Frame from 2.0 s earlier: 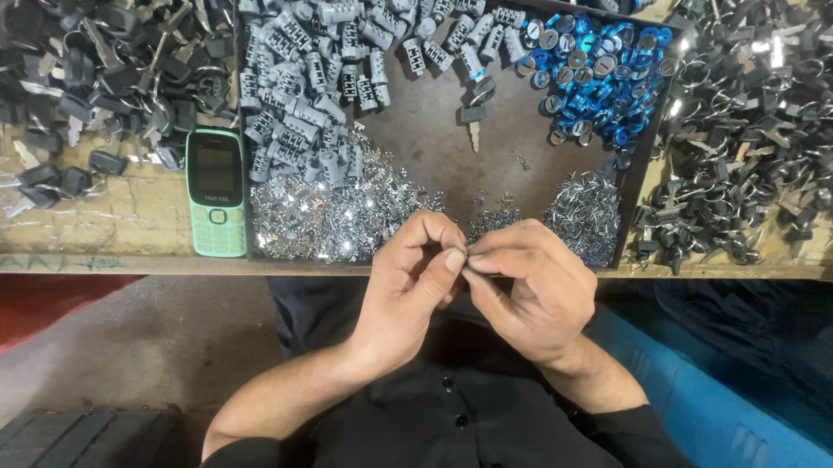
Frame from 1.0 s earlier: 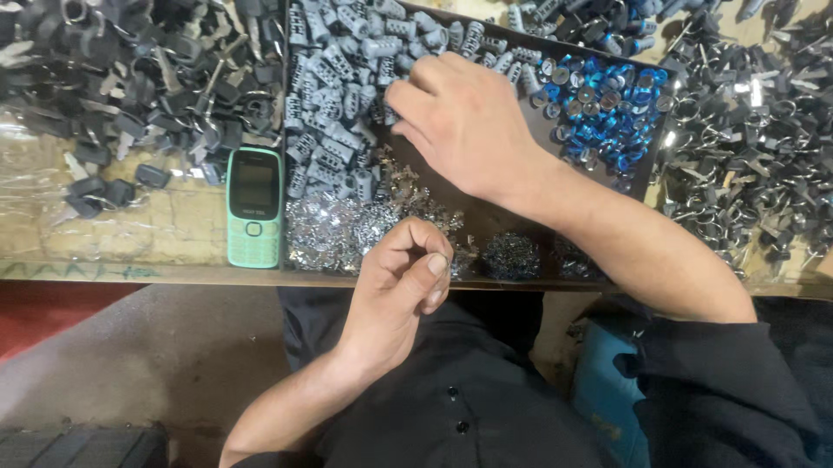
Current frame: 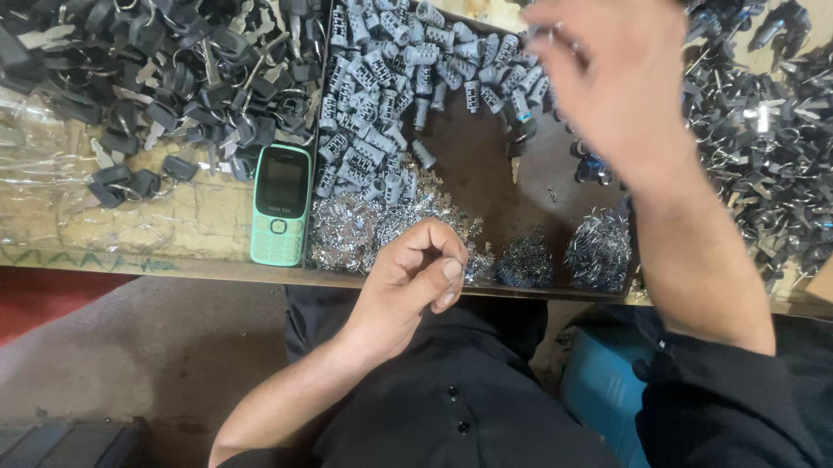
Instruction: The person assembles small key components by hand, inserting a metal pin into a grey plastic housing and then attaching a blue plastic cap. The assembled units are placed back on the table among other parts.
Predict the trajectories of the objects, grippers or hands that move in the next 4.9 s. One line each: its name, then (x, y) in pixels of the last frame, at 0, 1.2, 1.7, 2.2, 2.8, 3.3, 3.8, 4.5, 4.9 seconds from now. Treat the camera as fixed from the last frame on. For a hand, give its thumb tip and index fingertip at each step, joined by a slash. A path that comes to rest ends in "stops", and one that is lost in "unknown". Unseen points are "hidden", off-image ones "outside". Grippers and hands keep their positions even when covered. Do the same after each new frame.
grey slotted lock housing: hidden hidden hidden (487, 257) (517, 284) (523, 286) (528, 290) (537, 280) (536, 287)
small metal shutter plate with pin: (462, 265) (457, 273) (458, 273) (470, 272) (508, 281) (517, 282) (522, 284) (528, 282) (532, 281)
left hand: (456, 262)/(452, 267) (454, 270)/(448, 274) (454, 272)/(449, 276) (465, 271)/(460, 277) (503, 281)/(492, 281) (513, 281)/(502, 279) (523, 291)/(504, 286) (527, 278)/(522, 272) (530, 277)/(516, 279)
right hand: (543, 56)/(541, 37) (344, 132)/(339, 107) (303, 128)/(302, 110) (492, 261)/(487, 235) (512, 280)/(528, 264) (521, 276)/(539, 269) (528, 283)/(551, 281) (526, 281)/(557, 271) (530, 291)/(552, 275)

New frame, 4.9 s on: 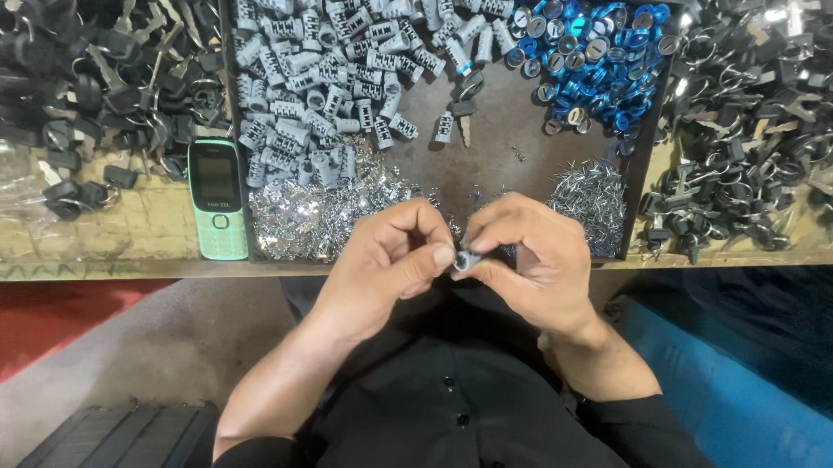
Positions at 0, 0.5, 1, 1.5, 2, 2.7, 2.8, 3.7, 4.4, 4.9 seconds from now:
grey slotted lock housing: (465, 260) (473, 266) (481, 256) (491, 268) (479, 255) (470, 275) (471, 276) (475, 240) (430, 210) (444, 230)
small metal shutter plate with pin: (456, 254) (462, 246) (464, 244) (473, 255) (461, 259) (463, 268) (464, 270) hidden hidden hidden
left hand: (450, 250)/(440, 253) (447, 240)/(443, 252) (450, 244)/(450, 247) (454, 251)/(457, 257) (453, 257)/(451, 263) (462, 277)/(442, 269) (459, 279)/(442, 268) (463, 269)/(474, 250) (429, 226)/(427, 219) (411, 236)/(412, 220)
right hand: (463, 264)/(479, 244) (471, 250)/(487, 242) (471, 245)/(487, 233) (479, 257)/(499, 244) (473, 255)/(486, 234) (463, 273)/(475, 252) (462, 273)/(475, 253) (465, 244)/(490, 233) (440, 241)/(453, 210) (524, 89)/(523, 78)

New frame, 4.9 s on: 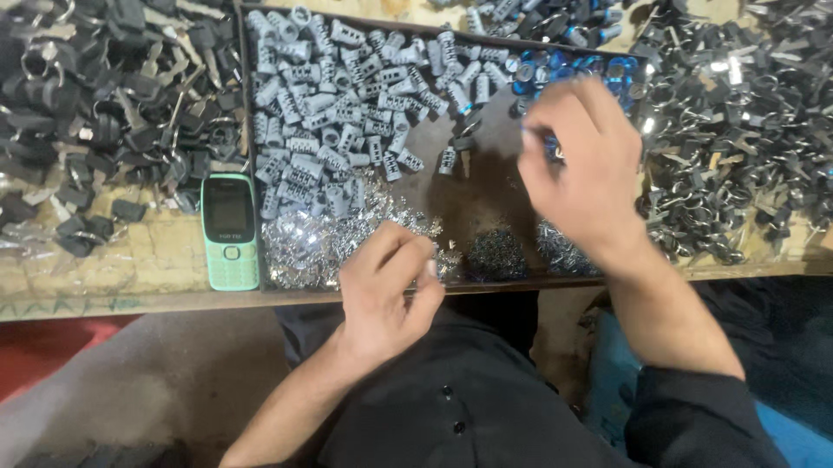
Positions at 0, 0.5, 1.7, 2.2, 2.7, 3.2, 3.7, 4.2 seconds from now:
pair of black-headed keys on a ring with a lock cylinder: (466, 133) (466, 133) (466, 133) (466, 133) (466, 133) (488, 120) (475, 288) (483, 290)
grey slotted lock housing: (461, 259) (474, 277) (469, 296) (480, 303) (455, 294) (417, 277) (436, 286) hidden
blue cap: hidden (483, 271) (477, 296) (484, 301) (458, 292) (421, 276) (445, 287) hidden
left hand: (429, 265)/(432, 250) (475, 289)/(469, 278) (474, 309)/(474, 283) (491, 316)/(477, 291) (459, 300)/(454, 281) (418, 277)/(419, 268) (443, 285)/(443, 266) (466, 305)/(483, 283)
right hand: (527, 133)/(528, 125) (486, 285)/(491, 257) (466, 304)/(515, 263) (475, 308)/(518, 278) (471, 293)/(487, 260) (498, 134)/(488, 119) (479, 298)/(483, 288) (492, 295)/(484, 279)

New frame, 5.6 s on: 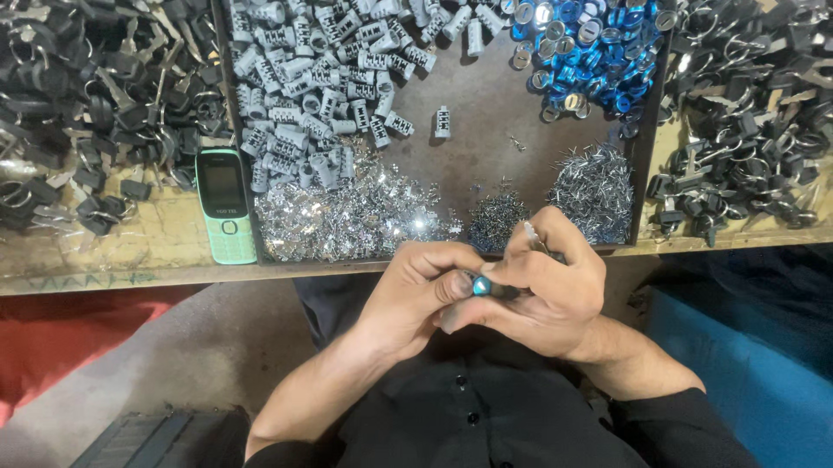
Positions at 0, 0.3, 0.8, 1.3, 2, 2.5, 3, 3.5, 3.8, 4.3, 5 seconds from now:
pair of black-headed keys on a ring with a lock cylinder: (518, 283) (484, 267) (485, 273) (474, 277) (447, 269) hidden hidden hidden hidden hidden hidden
grey slotted lock housing: (472, 282) (438, 266) (447, 275) (442, 285) (434, 289) hidden hidden hidden hidden hidden hidden
blue cap: (480, 285) (452, 272) (460, 275) (454, 283) (438, 274) hidden hidden hidden hidden hidden hidden
small metal shutter plate: hidden hidden hidden hidden hidden hidden hidden hidden (384, 205) (393, 275) (434, 272)
left hand: (461, 281)/(487, 279) (449, 279)/(452, 263) (460, 282)/(457, 258) (442, 288)/(442, 269) (350, 282)/(343, 233) (339, 259)/(340, 240) (318, 256)/(318, 247) (367, 256)/(351, 237) (374, 251)/(360, 238) (389, 276)/(385, 274) (425, 277)/(418, 275)
right hand: (449, 318)/(491, 262) (485, 279)/(480, 239) (477, 288)/(454, 237) (453, 285)/(440, 233) (472, 281)/(453, 259) (384, 243)/(353, 222) (396, 214)/(372, 196) (404, 209)/(383, 186) (409, 208)/(391, 197) (401, 281)/(397, 268) (461, 248)/(468, 219)

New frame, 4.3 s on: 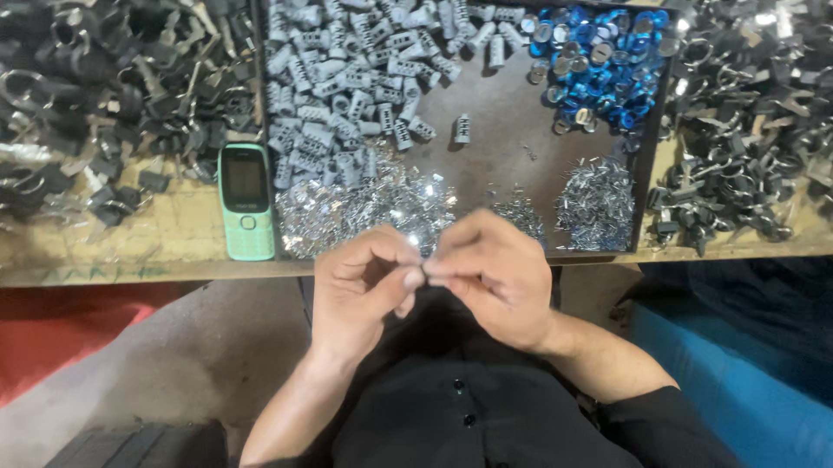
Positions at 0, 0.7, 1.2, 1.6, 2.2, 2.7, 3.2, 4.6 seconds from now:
small metal shutter plate: (424, 269) (461, 268) (442, 260) (466, 254) (484, 261) (481, 257) (483, 253) (491, 260)
left hand: (420, 270)/(415, 268) (452, 273)/(444, 271) (439, 261)/(429, 267) (459, 256)/(453, 260) (475, 261)/(471, 264) (475, 258)/(475, 257) (480, 250)/(478, 251) (482, 261)/(479, 259)
right hand: (432, 275)/(432, 262) (485, 247)/(496, 217) (524, 181)/(508, 176) (521, 202)/(521, 199) (496, 259)/(495, 255) (543, 242)/(548, 200) (629, 207)/(629, 194) (495, 262)/(507, 258)

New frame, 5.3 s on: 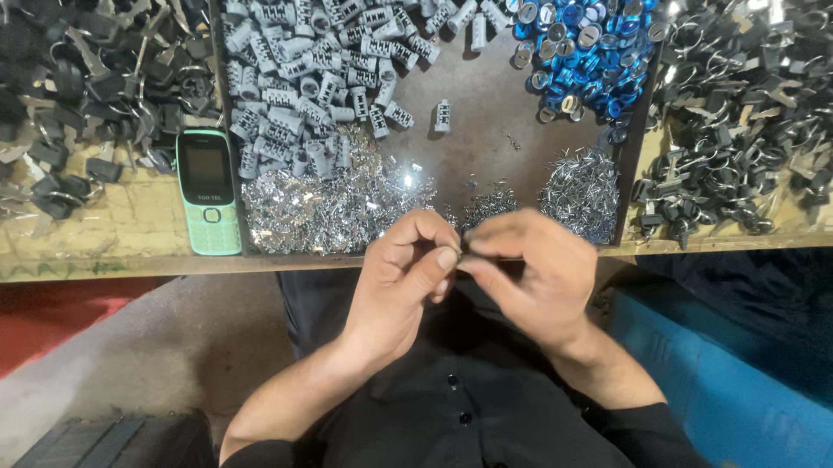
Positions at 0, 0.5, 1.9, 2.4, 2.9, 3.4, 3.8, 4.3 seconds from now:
grey slotted lock housing: (442, 116) (426, 103) (457, 274) (456, 248) (451, 251) (446, 254) (425, 260) hidden
blue cap: hidden hidden hidden hidden hidden (455, 248) (430, 263) hidden
left hand: (452, 252)/(448, 252) (389, 240)/(389, 243) (445, 281)/(415, 285) (439, 280)/(452, 264) (412, 256)/(416, 241) (444, 267)/(434, 258) (434, 276)/(405, 217) (444, 263)/(407, 175)
right hand: (466, 252)/(485, 238) (425, 119)/(414, 91) (459, 276)/(458, 263) (454, 251)/(470, 240) (522, 61)/(523, 44) (465, 259)/(462, 236) (449, 310)/(441, 256) (433, 304)/(441, 245)

